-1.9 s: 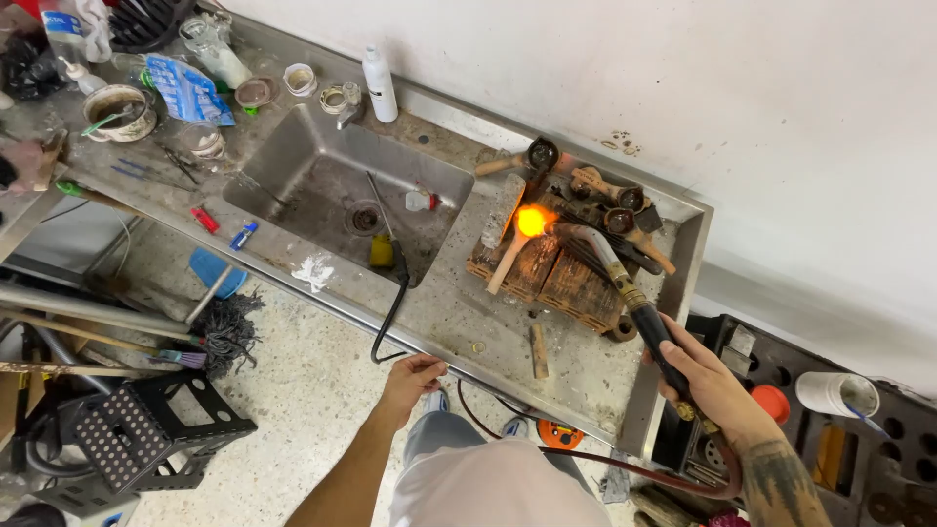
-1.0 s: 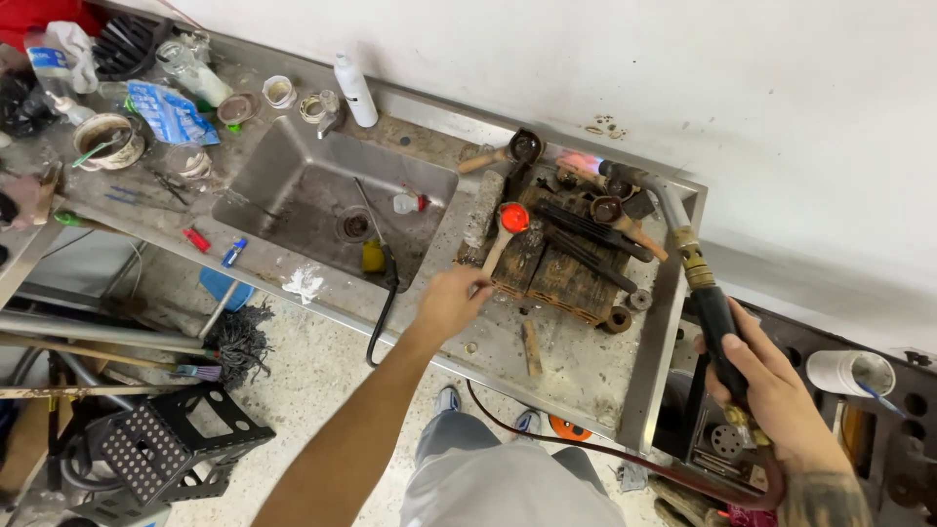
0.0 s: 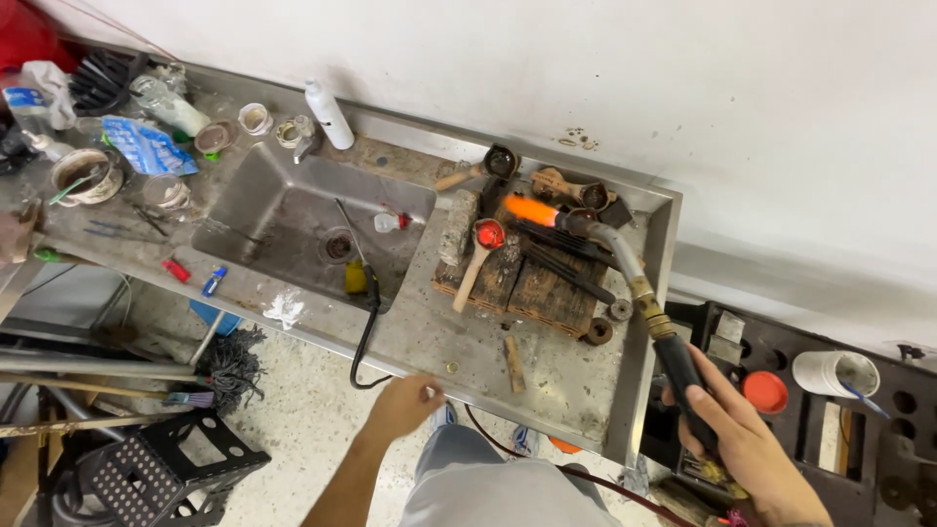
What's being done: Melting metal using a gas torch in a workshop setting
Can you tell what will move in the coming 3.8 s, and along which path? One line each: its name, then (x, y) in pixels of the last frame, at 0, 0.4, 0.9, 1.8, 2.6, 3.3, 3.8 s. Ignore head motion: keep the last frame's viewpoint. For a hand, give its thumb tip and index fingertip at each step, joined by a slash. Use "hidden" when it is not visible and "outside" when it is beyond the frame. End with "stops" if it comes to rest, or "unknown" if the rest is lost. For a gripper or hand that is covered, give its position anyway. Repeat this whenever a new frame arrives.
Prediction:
gas torch with black handle and hose: (657, 325) (608, 317) (603, 315) (600, 320) stops
left hand: (445, 397)/(444, 396) (384, 451)/(388, 455) (393, 431)/(401, 435) (400, 406)/(398, 427) (414, 359)/(401, 315) (372, 363)/(389, 326) (374, 364)/(389, 332)
right hand: (694, 390)/(685, 344) (640, 372)/(634, 334) (634, 367)/(631, 325) (632, 372)/(625, 330) stops

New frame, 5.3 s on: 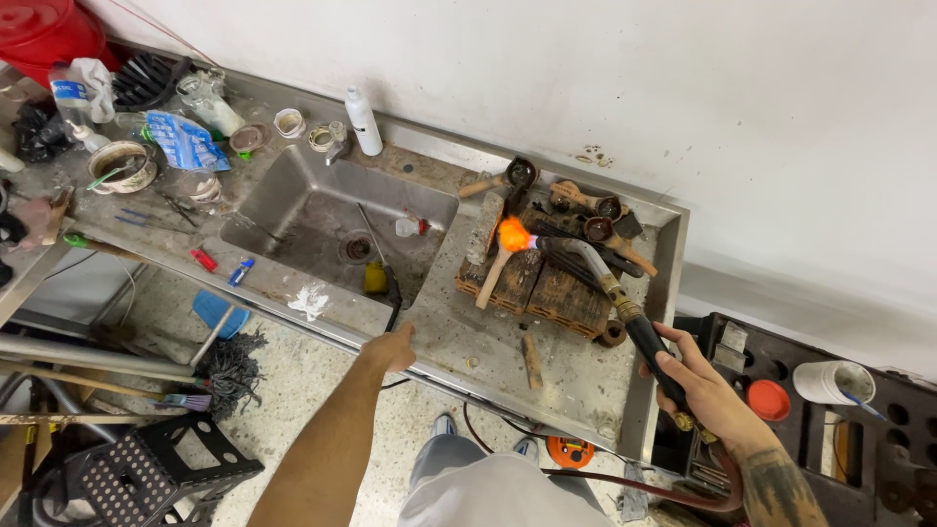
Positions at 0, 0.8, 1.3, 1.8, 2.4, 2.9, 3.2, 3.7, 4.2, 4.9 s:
gas torch with black handle and hose: (630, 312) (628, 311) (628, 310) (627, 309) (628, 310) (618, 313) (624, 306) (625, 305) (623, 304) (614, 300)
right hand: (661, 354)/(647, 330) (660, 352)/(647, 327) (660, 352)/(645, 327) (659, 351)/(645, 326) (659, 351)/(646, 325) (653, 356)/(639, 330) (656, 348)/(643, 323) (656, 346)/(643, 321) (654, 347)/(642, 322) (646, 342)/(632, 316)

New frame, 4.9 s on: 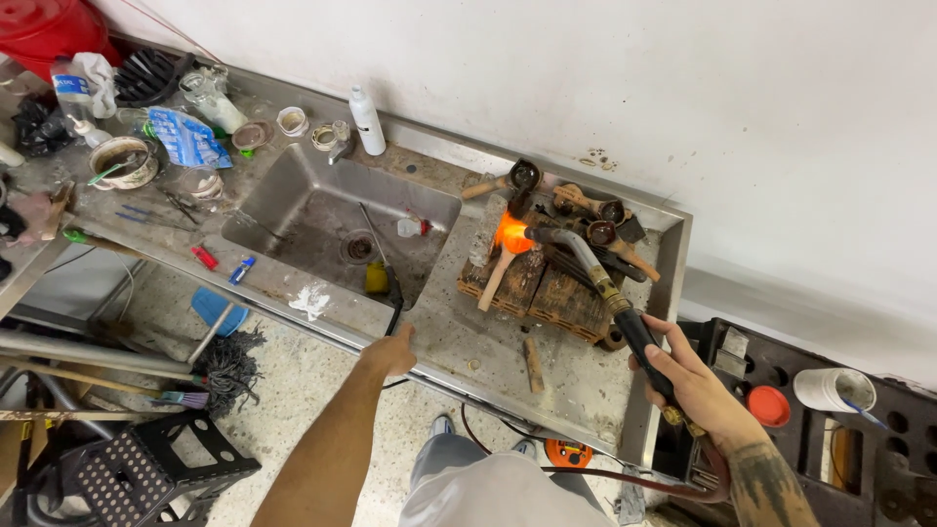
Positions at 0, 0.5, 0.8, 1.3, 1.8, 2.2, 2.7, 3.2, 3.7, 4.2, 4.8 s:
right hand: (650, 347)/(635, 321) (648, 358)/(637, 333) (641, 357)/(628, 330) (646, 349)/(639, 332) (634, 357)/(627, 341) (642, 351)/(638, 342) (635, 356)/(629, 343) (642, 353)/(637, 344) (638, 352)/(631, 340) (641, 355)/(636, 347) (640, 346)/(635, 336)

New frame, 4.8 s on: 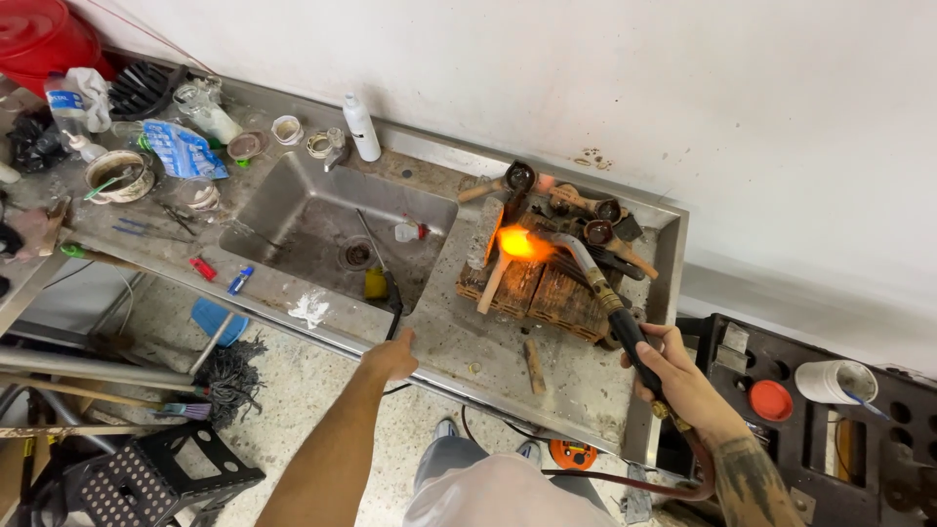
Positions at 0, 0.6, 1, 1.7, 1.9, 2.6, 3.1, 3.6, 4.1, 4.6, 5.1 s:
right hand: (641, 345)/(635, 335) (637, 358)/(630, 345) (641, 345)/(635, 335) (632, 354)/(627, 339) (636, 346)/(632, 333) (635, 361)/(628, 350) (643, 352)/(639, 345) (643, 358)/(638, 351) (644, 363)/(640, 349) stops

